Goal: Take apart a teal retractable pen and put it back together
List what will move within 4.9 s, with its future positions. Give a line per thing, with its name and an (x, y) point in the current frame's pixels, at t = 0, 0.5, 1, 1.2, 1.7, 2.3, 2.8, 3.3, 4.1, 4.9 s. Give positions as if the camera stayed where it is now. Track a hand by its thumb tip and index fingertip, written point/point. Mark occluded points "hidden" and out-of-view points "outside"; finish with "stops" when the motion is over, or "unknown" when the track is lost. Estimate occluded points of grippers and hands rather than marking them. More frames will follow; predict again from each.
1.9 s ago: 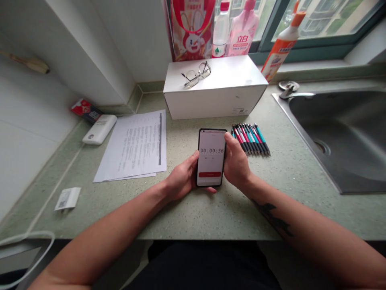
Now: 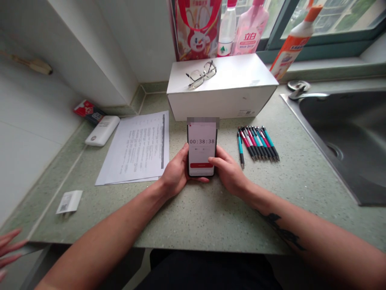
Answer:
right hand: (208, 160)/(203, 147) (207, 165)/(203, 149) stops

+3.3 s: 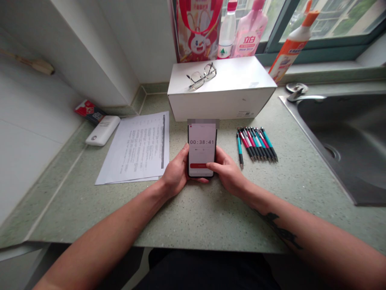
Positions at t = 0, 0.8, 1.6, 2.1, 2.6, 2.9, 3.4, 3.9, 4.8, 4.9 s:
right hand: (206, 166)/(202, 149) (207, 166)/(202, 148) (206, 166)/(203, 149) (206, 165)/(203, 149) (207, 158)/(202, 147) (205, 164)/(203, 149) stops

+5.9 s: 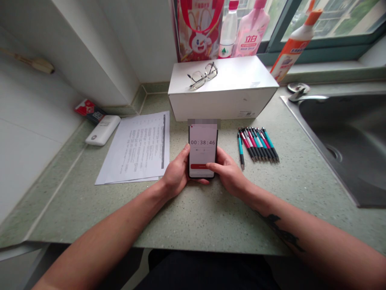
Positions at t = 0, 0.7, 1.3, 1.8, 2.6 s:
black smartphone: (203, 151) (203, 150) (202, 150) (200, 149) (149, 162)
left hand: (190, 145)/(206, 145) (190, 146)/(206, 145) (190, 145)/(206, 145) (187, 144)/(203, 143) (138, 158)/(155, 158)
right hand: (207, 166)/(204, 150) (207, 166)/(203, 150) (206, 165)/(203, 150) (211, 153)/(203, 144) (209, 154)/(199, 149)

